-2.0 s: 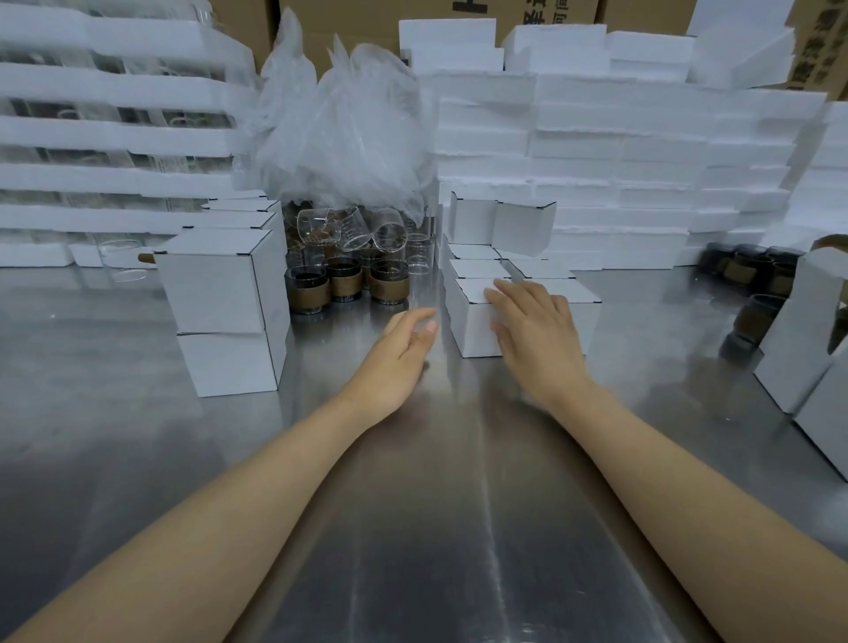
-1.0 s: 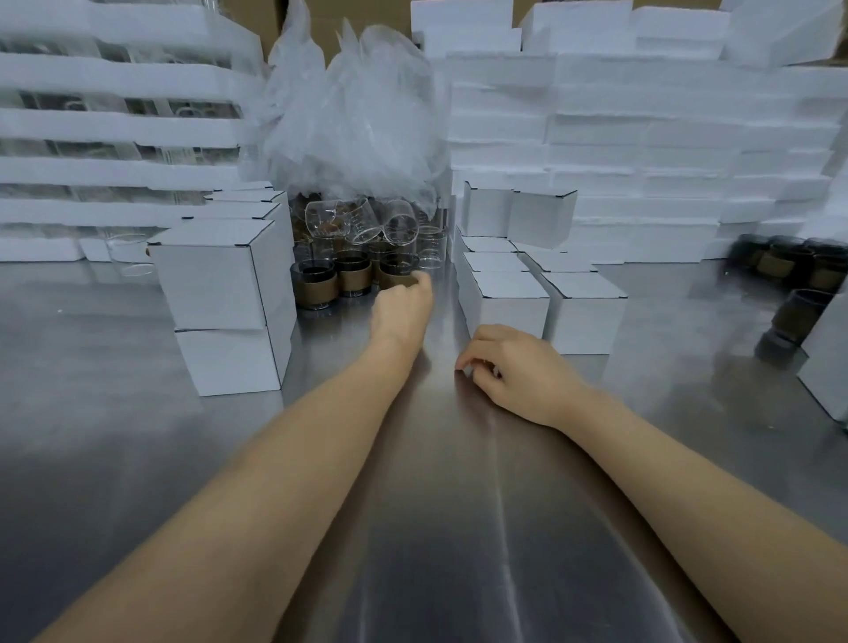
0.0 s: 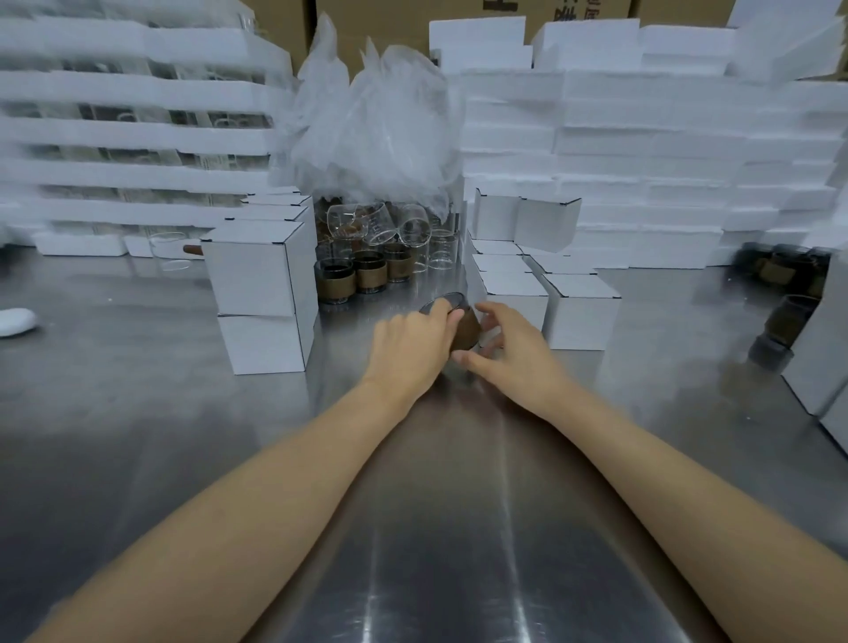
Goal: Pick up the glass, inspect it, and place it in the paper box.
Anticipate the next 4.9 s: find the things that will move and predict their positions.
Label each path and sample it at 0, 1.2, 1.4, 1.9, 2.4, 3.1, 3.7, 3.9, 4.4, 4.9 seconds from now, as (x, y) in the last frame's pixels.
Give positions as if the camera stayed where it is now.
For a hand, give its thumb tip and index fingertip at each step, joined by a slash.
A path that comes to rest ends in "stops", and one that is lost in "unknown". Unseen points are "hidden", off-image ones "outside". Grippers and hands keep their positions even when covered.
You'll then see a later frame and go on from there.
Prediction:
smoky glass cup with brown sleeve: (454, 323) (466, 300) (463, 301) (464, 296) (471, 286) (468, 292) (466, 291) (469, 306) (466, 300) (467, 298)
left hand: (458, 308)/(436, 309) (489, 329)/(460, 278) (487, 329)/(443, 260) (468, 327)/(443, 264) (474, 311)/(443, 249) (472, 320)/(448, 257) (474, 326)/(453, 256) (474, 337)/(461, 271) (472, 334)/(452, 266) (481, 327)/(455, 268)
right hand: (453, 354)/(470, 306) (483, 310)/(472, 294) (477, 307)/(480, 288) (463, 326)/(486, 277) (466, 316)/(502, 260) (466, 322)/(497, 264) (463, 322)/(496, 254) (460, 337)/(479, 275) (462, 332)/(485, 264) (474, 326)/(491, 269)

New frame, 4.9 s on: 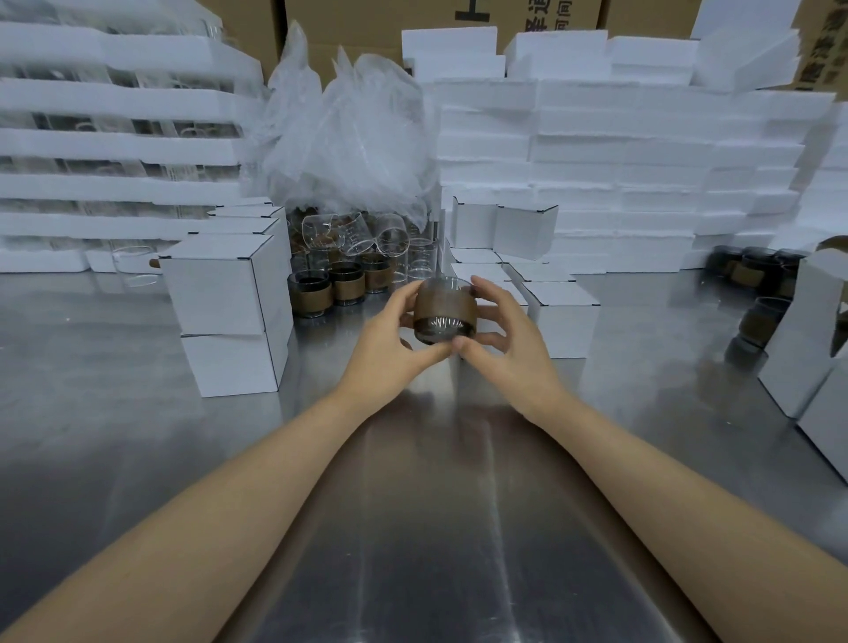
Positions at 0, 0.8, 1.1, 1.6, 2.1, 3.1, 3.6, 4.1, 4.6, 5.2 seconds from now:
smoky glass cup with brown sleeve: (445, 310) (447, 310) (449, 312) (452, 322) (469, 343) (476, 353) (464, 348) (440, 341) stops
small white paper box: (799, 349) (799, 349) (799, 349) (799, 349) (799, 349) (752, 324) (637, 325) (572, 289) (542, 389) (503, 379)
left hand: (461, 339)/(432, 279) (464, 343)/(440, 282) (456, 344)/(434, 271) (471, 356)/(449, 287) (479, 366)/(458, 304) (485, 377)/(463, 323) (480, 369)/(458, 320) (459, 358)/(425, 308) (506, 407)/(521, 312) (509, 385)/(494, 349)
right hand: (453, 338)/(469, 279) (457, 334)/(470, 277) (452, 344)/(467, 282) (465, 350)/(468, 279) (508, 330)/(471, 292) (821, 274)/(785, 257) (690, 219)/(692, 185) (589, 230)/(598, 193) (629, 222)/(567, 223) (619, 248)/(599, 237)

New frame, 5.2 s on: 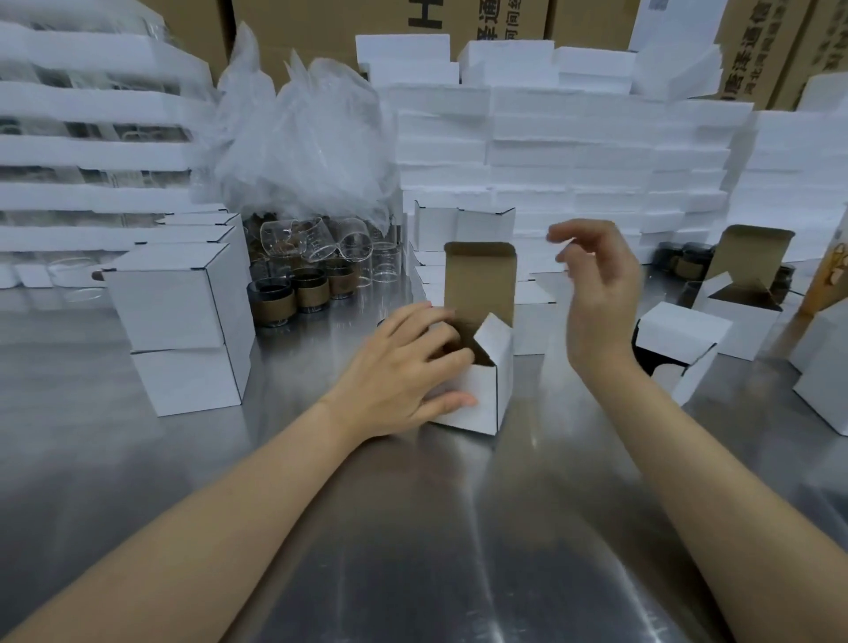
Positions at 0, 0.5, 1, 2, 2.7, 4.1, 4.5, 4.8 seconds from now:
smoky glass cup with brown sleeve: (405, 350) (405, 350) (405, 350) (330, 272) (434, 318) hidden hidden hidden
small white paper box: (469, 378) (467, 359) (461, 355) (451, 351) (439, 379) (438, 381) (440, 379) (443, 369)
left hand: (476, 384)/(460, 349) (442, 337)/(423, 324) (399, 328)/(411, 327) (356, 266)/(302, 239) (467, 325)/(456, 278) (418, 334)/(425, 303) (420, 325)/(432, 323) (398, 309)/(422, 305)
right hand: (571, 248)/(552, 239) (490, 319)/(484, 320) (459, 375)/(466, 289) (455, 383)/(459, 273) (446, 399)/(439, 325) (453, 333)/(449, 294) (478, 312)/(445, 316) (454, 327)/(444, 312)

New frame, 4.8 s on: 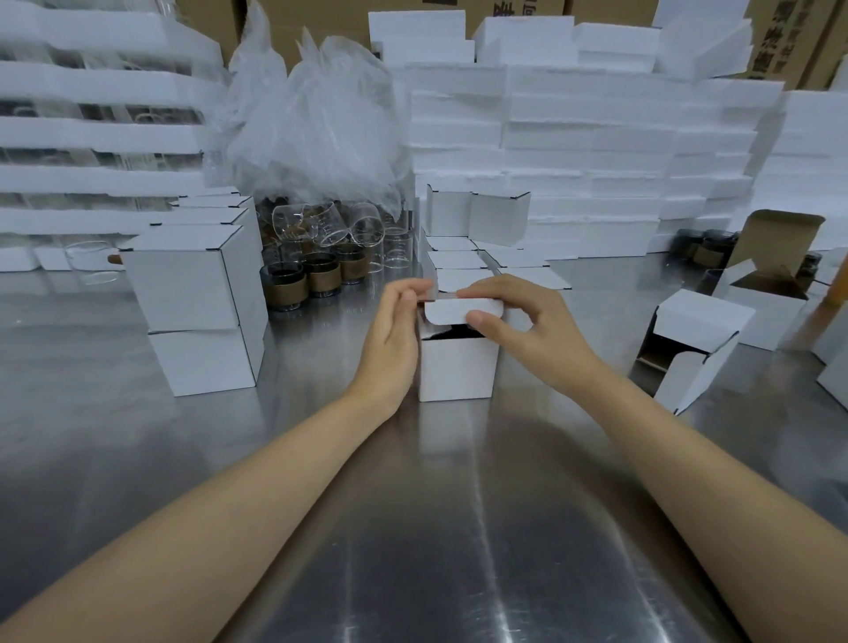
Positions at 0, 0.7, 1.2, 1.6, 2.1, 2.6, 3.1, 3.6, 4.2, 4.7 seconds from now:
small white paper box: (457, 354) (456, 350) (455, 292) (469, 238) (475, 227) stops
small white paper box: (690, 347) (690, 347) (690, 347) (690, 347) (690, 347) (690, 347) (706, 347) (543, 213) (409, 298) (414, 313)
left hand: (411, 293)/(436, 289) (456, 324)/(438, 285) (406, 271)/(394, 255) (380, 281)/(404, 289) (373, 301)/(393, 296) (390, 315)/(406, 306) (394, 323)/(413, 312) (442, 315)/(419, 267) (358, 259)/(413, 270) (323, 283)/(381, 289)
right hand: (469, 312)/(458, 296) (457, 339)/(459, 325) (455, 332)/(469, 260) (479, 256)/(478, 206) (439, 287)/(409, 287) (420, 349)/(407, 356) (664, 322)/(658, 300) (574, 177)/(580, 165) (430, 288)/(450, 311) (404, 327)/(426, 253)

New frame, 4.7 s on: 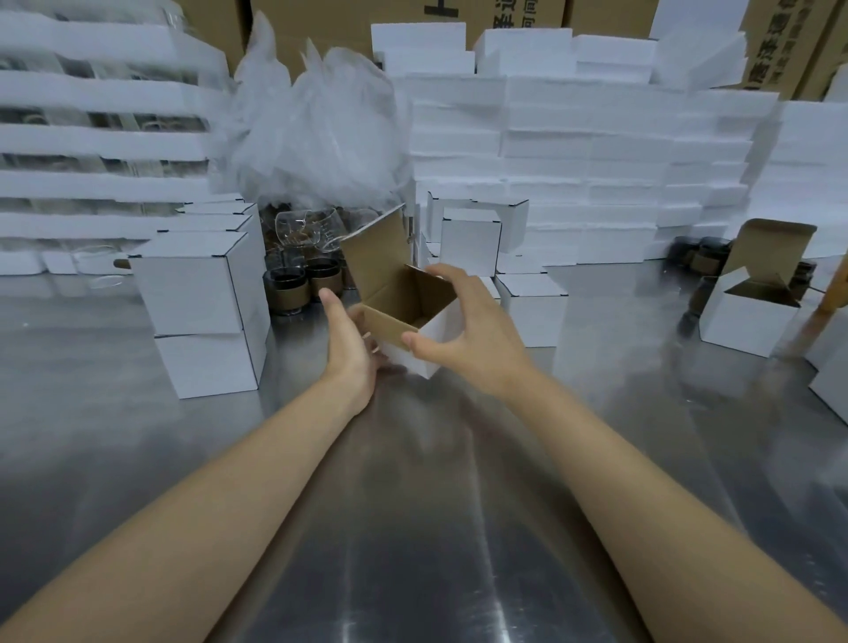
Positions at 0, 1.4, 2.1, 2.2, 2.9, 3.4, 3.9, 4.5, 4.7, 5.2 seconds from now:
small white paper box: (413, 318) (423, 365) (447, 362) (447, 360) (446, 364) (448, 346) (440, 352) stops
smoky glass cup with brown sleeve: (288, 292) (288, 292) (288, 292) (288, 289) (364, 305) (414, 247) (469, 271) (450, 279) (447, 285) (445, 271)
left hand: (325, 288)/(382, 294) (406, 306)/(429, 299) (319, 298)/(313, 259) (315, 295)/(300, 261) (348, 276)/(351, 288) (408, 198)/(399, 227) (475, 229)/(471, 236) (437, 325)/(459, 246) (435, 329)/(453, 251) (447, 313)/(442, 229)
right hand: (404, 332)/(425, 260) (429, 359)/(461, 324) (452, 358)/(445, 294) (455, 359)/(445, 296) (454, 357)/(446, 295) (454, 339)/(455, 304) (456, 286)/(467, 251) (435, 326)/(458, 248) (437, 329)/(453, 251) (448, 283)/(473, 239)

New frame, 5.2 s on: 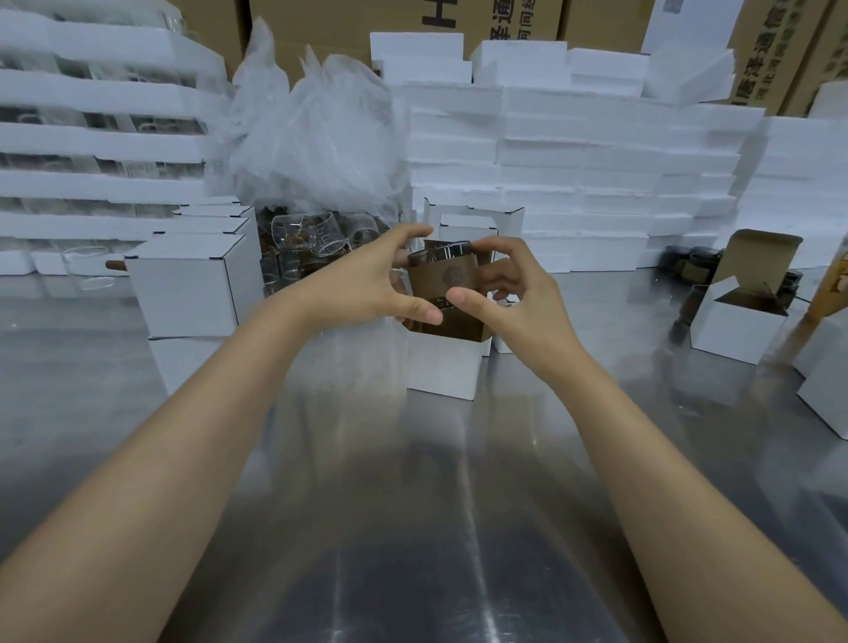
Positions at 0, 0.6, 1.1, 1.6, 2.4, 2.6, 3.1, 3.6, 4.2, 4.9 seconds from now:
small white paper box: (444, 355) (444, 355) (444, 355) (444, 355) (444, 355) (444, 355) (444, 355) (444, 355) (444, 355) (415, 358)
smoky glass cup with brown sleeve: (444, 276) (434, 254) (444, 255) (473, 247) (465, 278) (460, 290) (440, 273) (450, 275) (434, 310) (432, 322)
left hand: (445, 318)/(440, 235) (431, 208)/(433, 267) (473, 286)/(430, 234) (470, 280)/(471, 251) (483, 303)/(471, 264) (466, 303)/(471, 277) (482, 272)/(434, 278) (441, 222)/(445, 259) (431, 273)/(430, 288) (416, 311)/(419, 316)
right hand: (446, 288)/(471, 244) (450, 271)/(456, 260) (455, 268)/(467, 235) (485, 258)/(492, 232) (481, 269)/(479, 246) (484, 273)/(468, 257) (434, 305)/(448, 234) (466, 282)/(466, 236) (454, 317)/(454, 294) (455, 322)/(442, 328)

